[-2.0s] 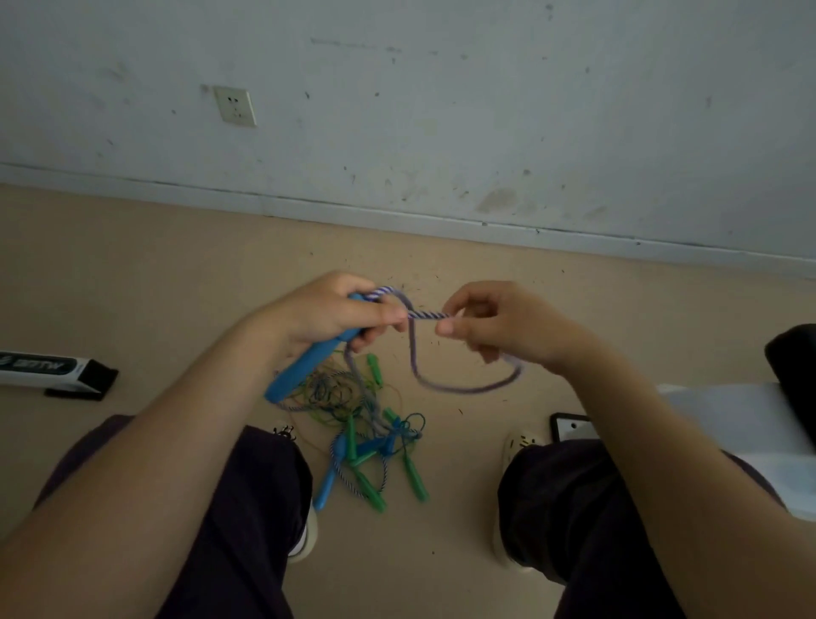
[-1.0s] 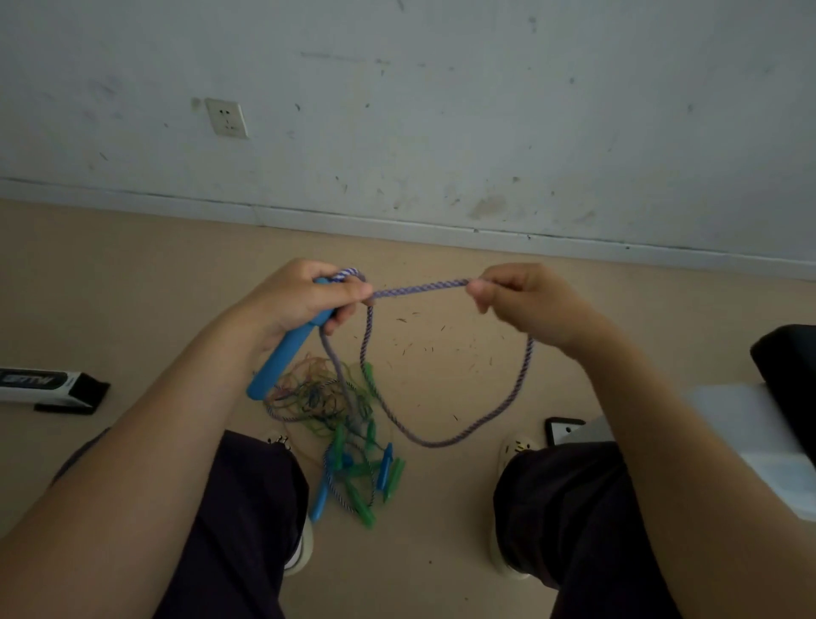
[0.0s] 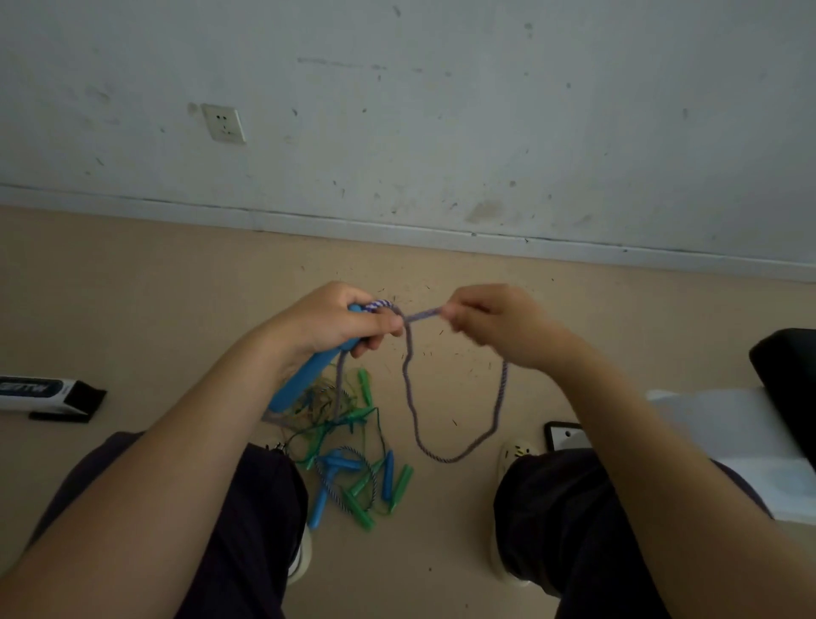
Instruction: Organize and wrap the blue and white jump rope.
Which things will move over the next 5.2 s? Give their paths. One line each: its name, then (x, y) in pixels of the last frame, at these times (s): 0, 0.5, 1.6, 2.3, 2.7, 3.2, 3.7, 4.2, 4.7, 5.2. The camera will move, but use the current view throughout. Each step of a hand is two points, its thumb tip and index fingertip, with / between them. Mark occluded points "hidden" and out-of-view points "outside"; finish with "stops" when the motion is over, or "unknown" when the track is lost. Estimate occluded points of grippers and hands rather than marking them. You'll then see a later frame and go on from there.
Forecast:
blue and white striped jump rope with blue handles: (363, 319) (369, 325) (362, 319) (366, 317) (348, 305) (369, 318) (374, 325) (374, 322) (358, 318) (366, 331)
tangled bunch of green, blue and orange jump ropes: (339, 431) (342, 438) (351, 433) (358, 432) (360, 428) (359, 437) (369, 448) (377, 434) (382, 424) (367, 411)
left hand: (400, 319)/(400, 332) (409, 325)/(406, 337) (401, 319)/(396, 329) (404, 312)/(403, 325) (383, 294)/(385, 309) (405, 316)/(405, 326) (418, 323)/(416, 339) (414, 321)/(415, 335) (389, 313)/(393, 328) (402, 339)/(400, 349)
right hand: (442, 307)/(454, 333) (416, 332)/(427, 350) (430, 324)/(435, 332) (433, 311)/(436, 306) (485, 255)/(485, 281) (433, 304)/(437, 319) (416, 325)/(426, 346) (458, 289)/(457, 311) (483, 261)/(475, 291) (472, 262)/(471, 292)

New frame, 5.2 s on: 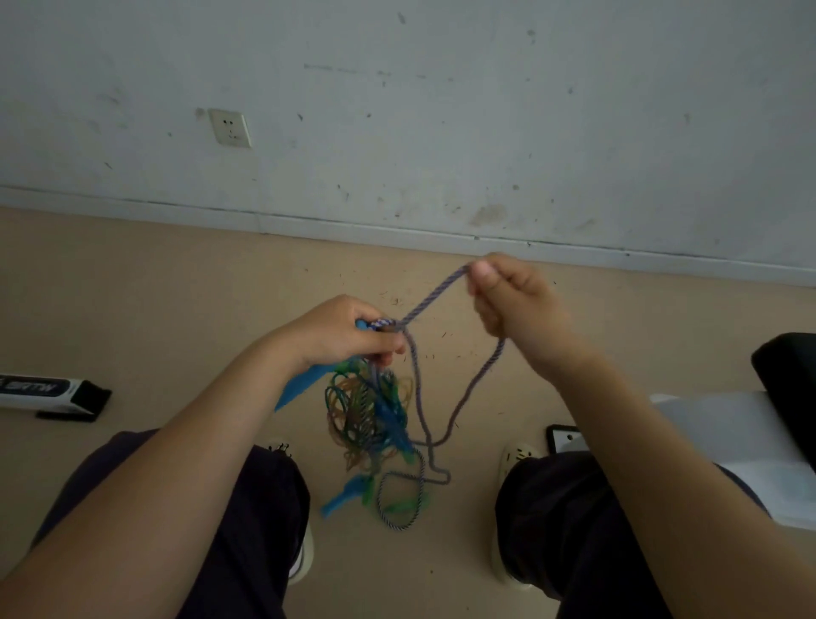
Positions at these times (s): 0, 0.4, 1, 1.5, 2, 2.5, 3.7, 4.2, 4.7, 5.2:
blue and white striped jump rope with blue handles: (370, 332) (383, 334) (385, 343) (376, 338) (327, 304) (374, 324) (344, 316) (355, 317) (355, 319) (358, 324)
tangled bunch of green, blue and orange jump ropes: (370, 411) (379, 408) (408, 390) (411, 386) (439, 353) (415, 378) (402, 348) (407, 345) (396, 352) (400, 367)
left hand: (404, 341)/(402, 351) (421, 348)/(411, 356) (416, 369)/(417, 345) (411, 349)/(394, 347) (373, 295)/(369, 300) (419, 341)/(416, 319) (378, 314)/(370, 317) (397, 317)/(387, 316) (394, 324)/(384, 324) (398, 333)/(389, 328)
right hand: (473, 265)/(472, 294) (421, 331)/(426, 331) (441, 312)/(439, 328) (463, 288)/(471, 307) (542, 272)/(529, 286) (428, 303)/(424, 320) (490, 265)/(476, 283) (426, 331)/(430, 348) (457, 309)/(451, 330) (439, 298)/(439, 308)

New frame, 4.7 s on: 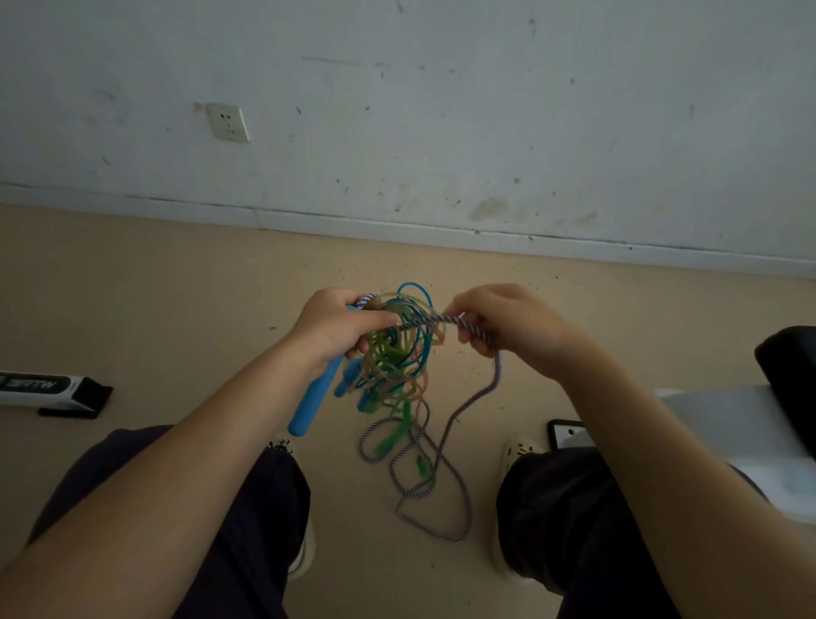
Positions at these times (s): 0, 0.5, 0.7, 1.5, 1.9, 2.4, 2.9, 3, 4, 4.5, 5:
blue and white striped jump rope with blue handles: (353, 314) (356, 319) (353, 315) (359, 312) (359, 315) (356, 311) (404, 338) (402, 342) (378, 350) (387, 355) (415, 329)
tangled bunch of green, blue and orange jump ropes: (395, 347) (399, 362) (398, 356) (405, 359) (403, 359) (389, 353) (387, 440) stops
left hand: (393, 319)/(383, 320) (397, 328)/(388, 323) (395, 326)/(388, 316) (399, 303)/(392, 308) (394, 306)/(386, 317) (388, 309)/(385, 305) (438, 330)/(447, 308) (437, 339)/(444, 303) (418, 350)/(406, 321) (429, 369)/(418, 328) (418, 365)/(409, 363)
right hand: (457, 303)/(451, 325) (437, 293)/(438, 302) (476, 273)/(474, 282) (427, 323)/(428, 339) (425, 326)/(421, 303) (476, 266)/(473, 277) (445, 299)/(440, 309) (436, 302)/(438, 310) (472, 306)/(488, 267) (408, 331)/(428, 338) (456, 275)/(470, 300)

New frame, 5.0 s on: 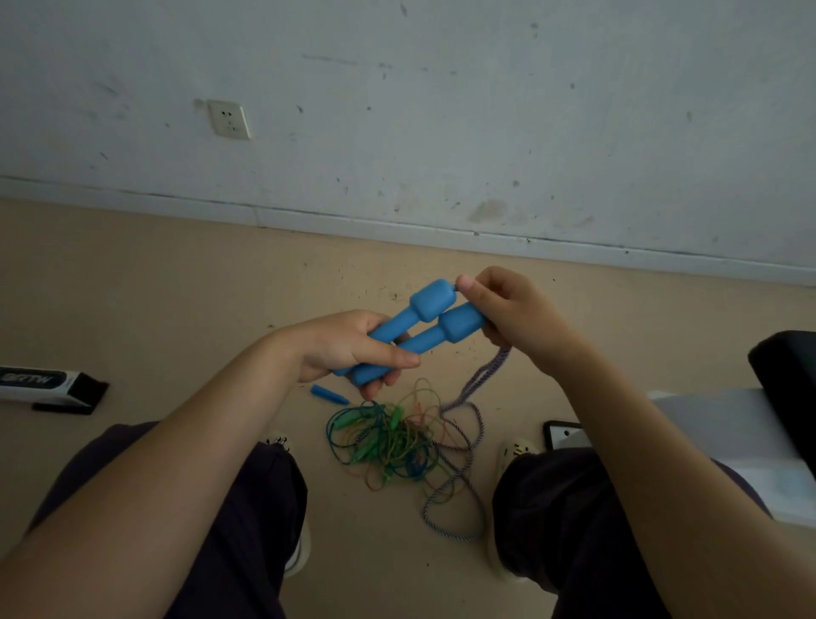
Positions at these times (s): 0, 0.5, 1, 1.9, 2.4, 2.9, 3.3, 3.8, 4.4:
blue and white striped jump rope with blue handles: (416, 328) (420, 345) (423, 336) (418, 346) (432, 362) (422, 308) (421, 318) (425, 324) (424, 303)
left hand: (418, 363)/(410, 361) (422, 378)/(416, 369) (421, 370)/(406, 363) (423, 376)/(398, 364) (441, 339)/(404, 375) (419, 290)/(406, 338) (417, 288)/(408, 343) (425, 299)/(409, 344) (426, 315)/(426, 317)
right hand: (457, 275)/(471, 300) (435, 298)/(442, 321) (445, 284)/(450, 309) (423, 329)/(418, 316) (425, 315)/(434, 317) (426, 298)/(435, 273) (419, 330)/(429, 279) (433, 290)/(425, 305) (436, 282)/(432, 295)

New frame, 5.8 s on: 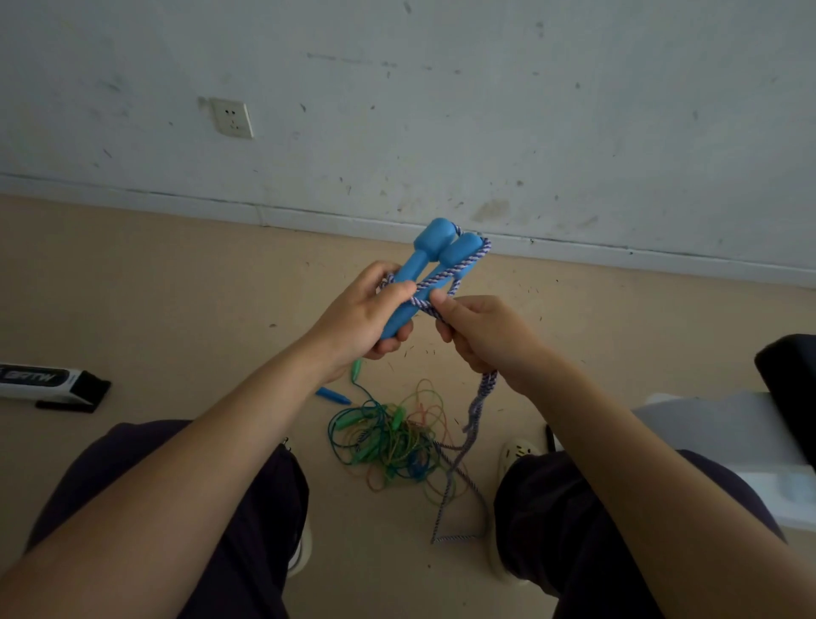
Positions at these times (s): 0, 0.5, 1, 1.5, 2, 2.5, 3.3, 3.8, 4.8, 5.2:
blue and white striped jump rope with blue handles: (423, 278) (434, 288) (427, 287) (409, 279) (444, 366) (436, 388) (435, 356) (424, 306) (417, 275) (410, 299)
left hand: (412, 280)/(413, 285) (411, 299)/(427, 294) (422, 284)/(423, 296) (402, 293)/(398, 289) (445, 370)/(452, 351) (439, 385)/(434, 381) (432, 346)/(438, 313) (419, 304)/(415, 291) (412, 284)/(415, 272) (404, 308)/(398, 302)
right hand: (433, 286)/(445, 333) (433, 285)/(433, 336) (430, 287)/(425, 337) (425, 315)/(433, 343) (422, 323)/(452, 322) (420, 345)/(459, 317) (433, 331)/(432, 322) (448, 280)/(452, 271) (415, 305)/(419, 318) (435, 308)/(448, 333)

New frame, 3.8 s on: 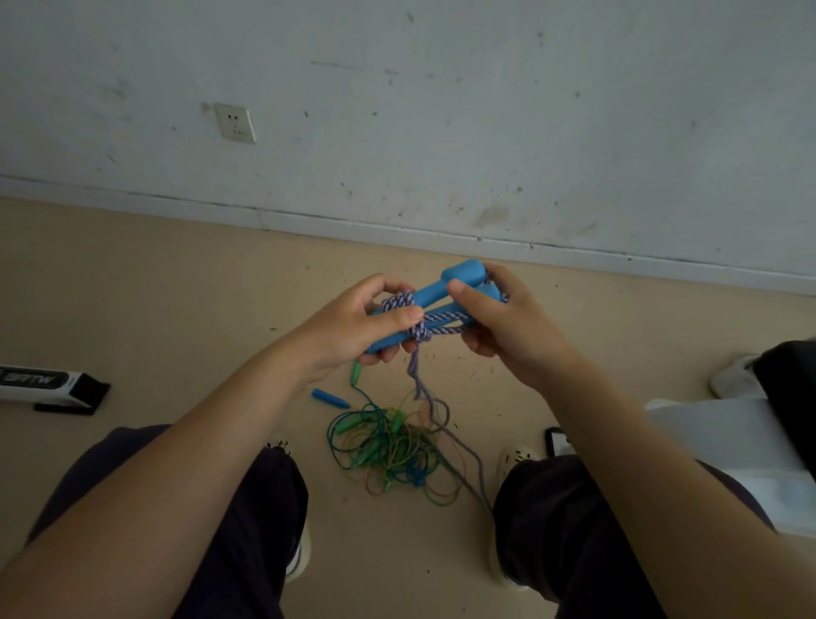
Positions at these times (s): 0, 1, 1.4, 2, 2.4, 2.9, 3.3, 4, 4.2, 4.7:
blue and white striped jump rope with blue handles: (426, 311) (419, 280) (411, 304) (431, 376) (434, 372) (429, 306) (422, 296) (415, 295) (410, 287) (406, 287)
left hand: (421, 309)/(417, 296) (414, 290)/(417, 278) (406, 313)/(400, 307) (452, 385)/(445, 360) (452, 383)/(441, 362) (432, 302)/(431, 266) (423, 288)/(422, 286) (427, 321)/(420, 295) (420, 309)/(412, 287) (412, 297)/(402, 264)
right hand: (450, 285)/(453, 277) (417, 310)/(421, 323) (437, 313)/(449, 338) (417, 331)/(441, 332) (423, 328)/(446, 331) (441, 298)/(427, 289) (435, 306)/(429, 310) (422, 297)/(432, 324) (423, 291)/(427, 326) (429, 312)/(436, 345)

